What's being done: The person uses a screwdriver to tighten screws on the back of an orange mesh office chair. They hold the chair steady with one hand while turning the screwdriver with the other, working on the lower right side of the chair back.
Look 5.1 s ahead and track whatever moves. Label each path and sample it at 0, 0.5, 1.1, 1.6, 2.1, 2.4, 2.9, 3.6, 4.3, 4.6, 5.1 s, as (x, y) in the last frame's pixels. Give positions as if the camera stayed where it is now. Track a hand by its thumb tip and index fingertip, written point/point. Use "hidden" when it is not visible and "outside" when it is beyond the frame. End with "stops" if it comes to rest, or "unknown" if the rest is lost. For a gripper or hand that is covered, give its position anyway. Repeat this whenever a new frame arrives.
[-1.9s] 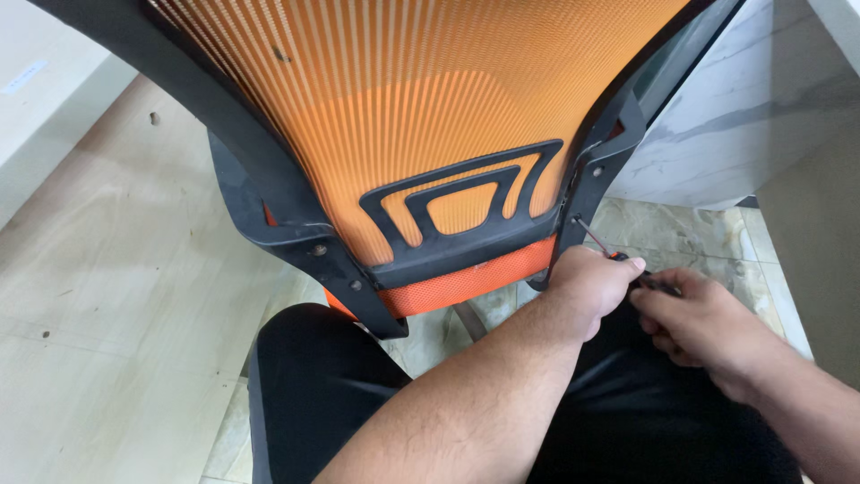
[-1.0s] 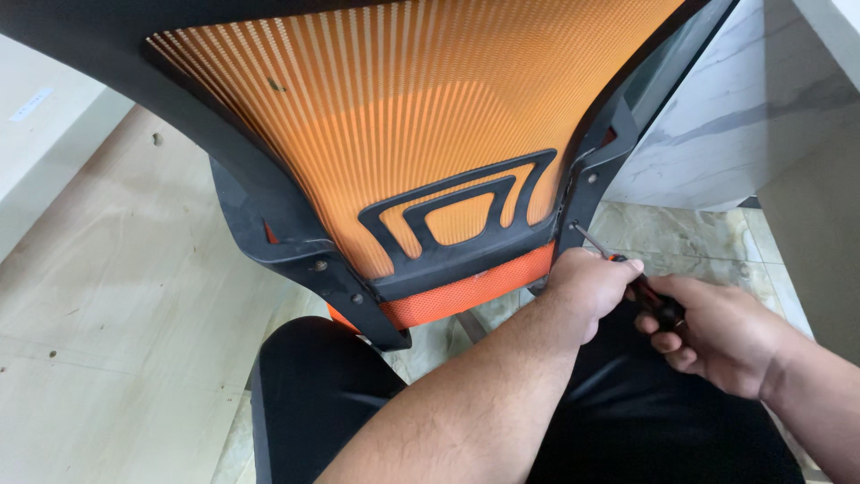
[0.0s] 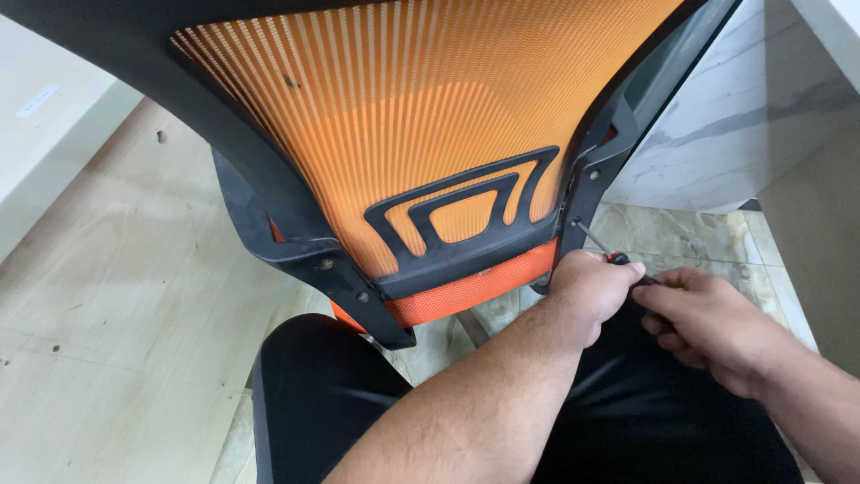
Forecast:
right hand: (646, 293)/(649, 303) (644, 314)/(662, 289) (639, 310)/(660, 276) (645, 304)/(668, 275) (643, 315)/(661, 291) (650, 293)/(649, 299) (655, 307)/(671, 287) (653, 272)/(634, 295) (640, 316)/(665, 282) (671, 283)/(658, 304) (671, 294)/(664, 302)

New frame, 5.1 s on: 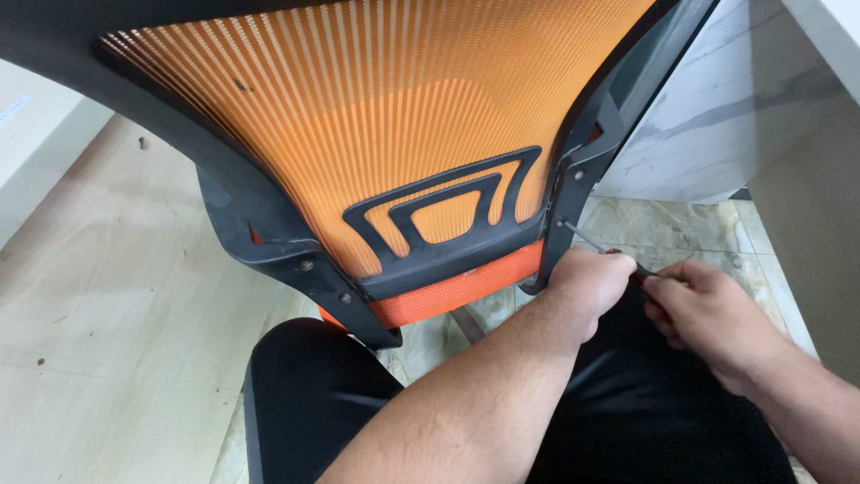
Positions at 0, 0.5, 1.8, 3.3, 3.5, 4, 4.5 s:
left hand: (626, 266)/(614, 271) (630, 257)/(625, 274) (621, 261)/(615, 280) (620, 260)/(622, 276) (618, 262)/(612, 274) (613, 271)/(611, 288) (621, 267)/(616, 279)
right hand: (658, 287)/(651, 296) (634, 283)/(630, 285) (637, 273)/(618, 294) (646, 278)/(629, 296) (635, 289)/(628, 295) (650, 285)/(630, 304) (642, 282)/(618, 301)

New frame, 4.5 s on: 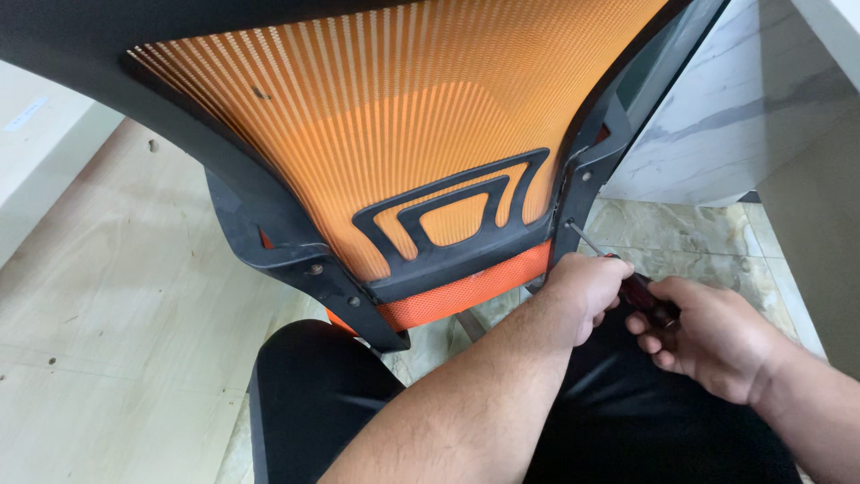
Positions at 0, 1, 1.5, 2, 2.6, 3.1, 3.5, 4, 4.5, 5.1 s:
red and black screwdriver: (628, 280) (628, 276) (627, 278) (621, 279) (628, 277) (634, 272) (634, 274) (635, 272) (613, 270) (610, 269)
left hand: (628, 268)/(623, 280) (625, 257)/(624, 274) (632, 259)/(621, 277) (620, 265)/(614, 279) (629, 264)/(621, 275) (637, 266)/(631, 284) (631, 265)/(630, 274) (633, 253)/(628, 269) (526, 279)/(513, 234) (512, 294)/(509, 237)
right hand: (649, 283)/(625, 302) (652, 277)/(633, 294) (651, 282)/(628, 298) (644, 286)/(627, 297) (651, 281)/(631, 295) (663, 278)/(640, 295) (665, 278)/(650, 296) (658, 282)/(648, 287) (625, 286)/(630, 294) (622, 288)/(627, 294)

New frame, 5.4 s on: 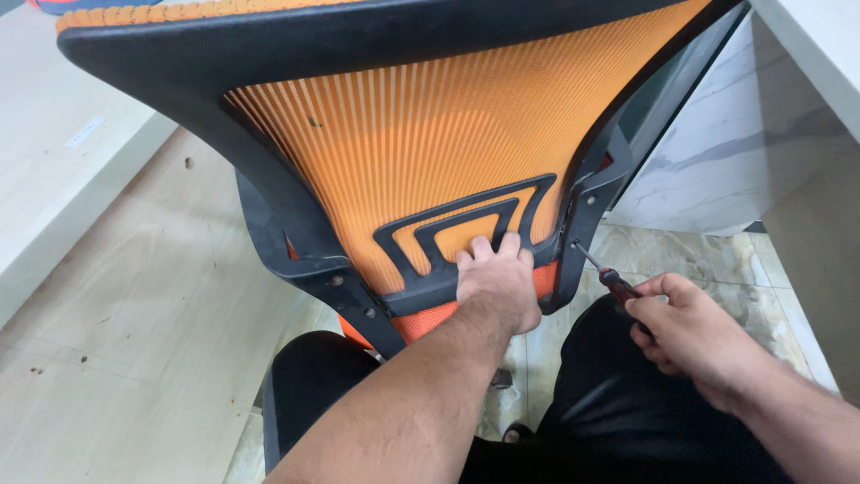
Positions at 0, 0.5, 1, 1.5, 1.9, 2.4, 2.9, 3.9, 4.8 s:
red and black screwdriver: (615, 282) (620, 286) (616, 287) (618, 285) (617, 281) (616, 282) (620, 279) (637, 289) (635, 289)
left hand: (522, 311)/(514, 262) (525, 309)/(511, 256) (519, 313)/(511, 262) (518, 306)/(515, 255) (521, 305)/(514, 252) (520, 300)/(511, 244) (640, 277)/(644, 306) (631, 270)/(636, 283) (635, 270)/(636, 289)
right hand: (628, 302)/(630, 303) (643, 301)/(640, 303) (633, 304)/(635, 306) (624, 304)/(619, 300) (628, 296)/(616, 296) (636, 307)/(628, 301) (636, 301)/(639, 304) (644, 279)/(629, 306) (660, 296)/(650, 312)

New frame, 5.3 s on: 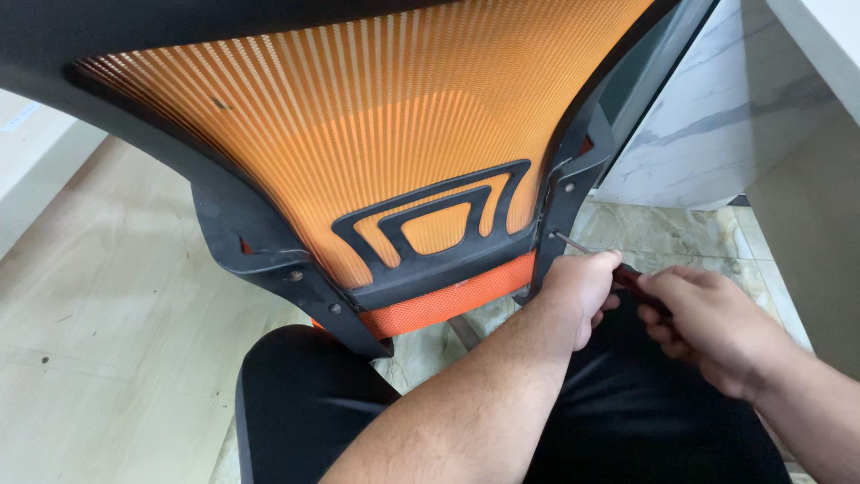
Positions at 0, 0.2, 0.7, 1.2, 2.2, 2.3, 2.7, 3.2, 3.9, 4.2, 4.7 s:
right hand: (649, 284)/(640, 297) (647, 287)/(644, 310) (650, 289)/(641, 303) (640, 291)/(641, 293) (635, 288)/(628, 298) (628, 308)/(647, 266) (637, 293)/(630, 309) (627, 315)/(647, 283) (636, 292)/(635, 292) (637, 306)/(650, 289) (626, 307)/(641, 284)

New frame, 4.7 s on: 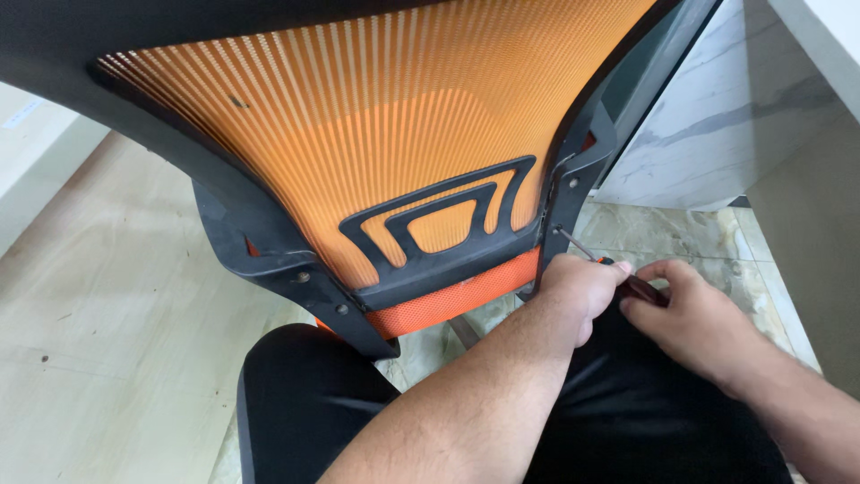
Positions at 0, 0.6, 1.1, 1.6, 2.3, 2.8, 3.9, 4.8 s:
right hand: (631, 305)/(646, 282) (625, 309)/(644, 272) (629, 312)/(646, 279) (629, 307)/(652, 271) (643, 282)/(635, 291) (629, 293)/(632, 290) (636, 279)/(631, 284) (637, 280)/(626, 303)

